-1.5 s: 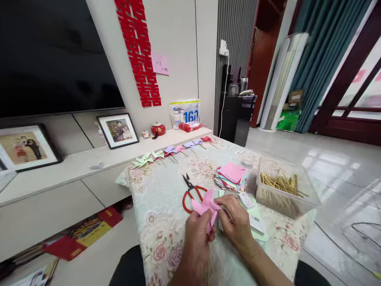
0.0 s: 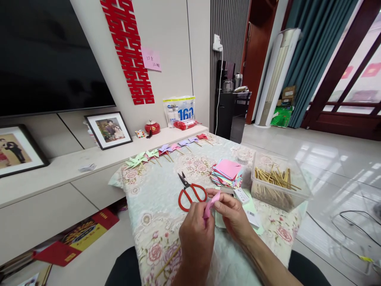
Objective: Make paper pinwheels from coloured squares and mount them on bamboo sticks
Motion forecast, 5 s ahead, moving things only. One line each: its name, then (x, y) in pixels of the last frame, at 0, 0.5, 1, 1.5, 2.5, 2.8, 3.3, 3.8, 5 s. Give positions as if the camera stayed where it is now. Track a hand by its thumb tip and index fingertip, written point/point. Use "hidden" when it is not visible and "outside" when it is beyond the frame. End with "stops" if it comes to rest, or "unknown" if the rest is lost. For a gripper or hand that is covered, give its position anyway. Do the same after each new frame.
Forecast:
pink pinwheel on bamboo stick: (211, 205) (213, 204) (191, 195) (192, 195) (190, 197) (191, 196) (192, 196) (194, 192) (168, 161)
left hand: (205, 209)/(211, 210) (207, 213)/(213, 212) (200, 196)/(196, 194) (197, 194)/(196, 194) (192, 206)/(187, 203) (192, 206)/(186, 198) (202, 204)/(175, 192) (202, 203)/(175, 193) (184, 188)/(187, 187)
right hand: (214, 203)/(212, 206) (213, 203)/(209, 202) (210, 201)/(209, 210) (194, 240)/(200, 241) (195, 244)/(201, 244) (195, 242)/(201, 243) (192, 246)/(198, 250) (193, 236)/(197, 241) (191, 205)/(201, 210)

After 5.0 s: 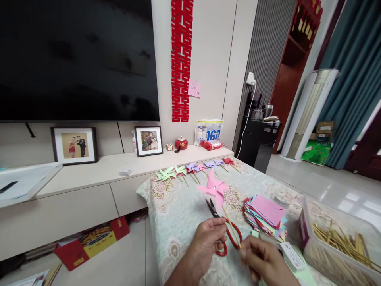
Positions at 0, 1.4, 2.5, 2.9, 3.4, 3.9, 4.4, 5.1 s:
pink pinwheel on bamboo stick: (214, 188) hidden (202, 165) stops
pink paper square with diagonal slits: (267, 210) (267, 210) (267, 210) (267, 210) (267, 206) (270, 206) (272, 205) (260, 207)
left hand: (229, 225)/(226, 223) (220, 223)/(217, 220) (233, 222)/(228, 218) (250, 236)/(253, 230) (254, 243)/(257, 237) (256, 243)/(258, 236) (256, 242)/(256, 237) (258, 228)/(257, 230)

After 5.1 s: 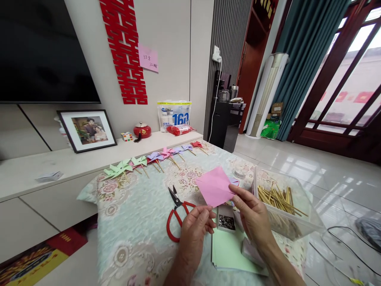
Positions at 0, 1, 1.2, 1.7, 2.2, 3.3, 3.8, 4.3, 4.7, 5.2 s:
pink paper square with diagonal slits: (215, 187) (181, 270) outside (183, 285) (183, 281) outside (179, 284) (180, 278) (192, 277) outside
left hand: (209, 210)/(211, 210) outside/(182, 284) outside outside outside outside outside outside outside outside
right hand: (233, 196)/(230, 186) (203, 271)/(202, 275) outside outside outside outside outside/(191, 285) outside/(193, 281) outside outside

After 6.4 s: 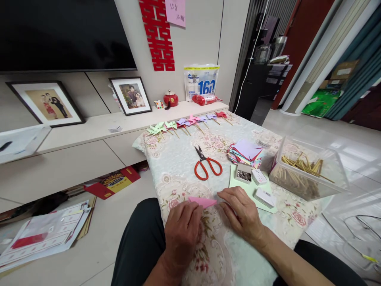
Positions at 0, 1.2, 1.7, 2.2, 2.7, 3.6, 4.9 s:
pink paper square with diagonal slits: (203, 203) (197, 210) (199, 211) (198, 212) (199, 212) (200, 211) (209, 182)
left hand: (197, 211)/(204, 208) (197, 238)/(204, 222) (198, 238)/(202, 221) (195, 251)/(202, 223) (192, 251)/(201, 224) (191, 248)/(202, 223) (210, 190)/(204, 174)
right hand: (225, 202)/(218, 196) (211, 226)/(203, 222) (218, 225)/(208, 218) (217, 221)/(208, 213) (218, 223)/(208, 217) (222, 214)/(212, 211) (217, 181)/(215, 178)

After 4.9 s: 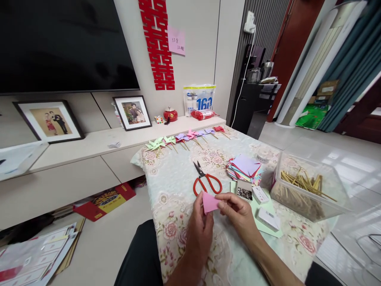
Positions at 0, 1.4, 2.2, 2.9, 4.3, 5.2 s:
pink paper square with diagonal slits: (209, 203) (207, 214) (206, 213) (207, 213) (217, 215) (216, 216)
left hand: (210, 212)/(204, 193) (206, 206)/(210, 209) (203, 216)/(203, 207) (202, 209)/(204, 209) (209, 206)/(206, 200) (209, 209)/(204, 201)
right hand: (218, 203)/(215, 199) (215, 212)/(212, 201) (217, 211)/(214, 198) (215, 213)/(213, 199) (218, 204)/(219, 194) (215, 211)/(214, 196)

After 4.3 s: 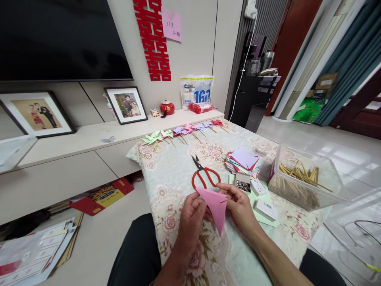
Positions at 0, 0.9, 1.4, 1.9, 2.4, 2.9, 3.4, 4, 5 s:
pink paper square with diagonal slits: (216, 207) (215, 208) (217, 200) (210, 198) (213, 192) (220, 186) (213, 191) (203, 192) (209, 193)
left hand: (208, 199)/(204, 193) (208, 201)/(202, 194) (228, 225)/(208, 189) (206, 203)/(204, 193) (196, 196)/(203, 192) (219, 195)/(220, 188) (216, 190)/(212, 181) (206, 190)/(197, 182) (212, 194)/(210, 194)
right hand: (217, 197)/(217, 187) (214, 203)/(212, 188) (219, 197)/(218, 183) (216, 199)/(214, 187) (219, 194)/(219, 184) (226, 189)/(227, 181) (220, 194)/(220, 186) (225, 192)/(223, 186) (224, 204)/(216, 206)

